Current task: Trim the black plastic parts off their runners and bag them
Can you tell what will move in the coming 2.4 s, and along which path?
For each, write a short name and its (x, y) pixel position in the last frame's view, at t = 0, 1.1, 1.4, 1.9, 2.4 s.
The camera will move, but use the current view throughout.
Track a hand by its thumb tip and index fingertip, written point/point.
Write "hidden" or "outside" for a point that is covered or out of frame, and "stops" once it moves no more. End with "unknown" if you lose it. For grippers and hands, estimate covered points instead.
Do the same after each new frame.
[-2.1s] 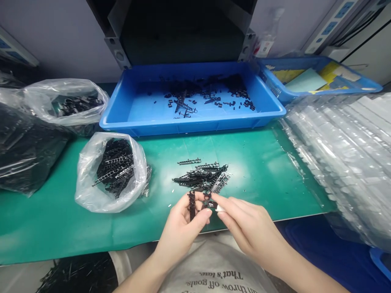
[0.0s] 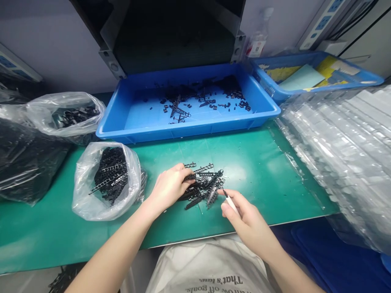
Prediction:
white-handled trimming knife: (230, 202) (207, 209) (206, 210) (205, 211) (202, 210)
bunch of black plastic parts: (189, 177) (176, 208) stops
left hand: (191, 178)/(193, 176) (196, 205)/(195, 200) (197, 206)/(195, 202) (198, 204)/(197, 202) (196, 202)/(195, 202)
right hand: (223, 202)/(216, 194) (210, 211)/(198, 198) (208, 211)/(197, 197) (208, 211)/(199, 198) (206, 211)/(197, 195)

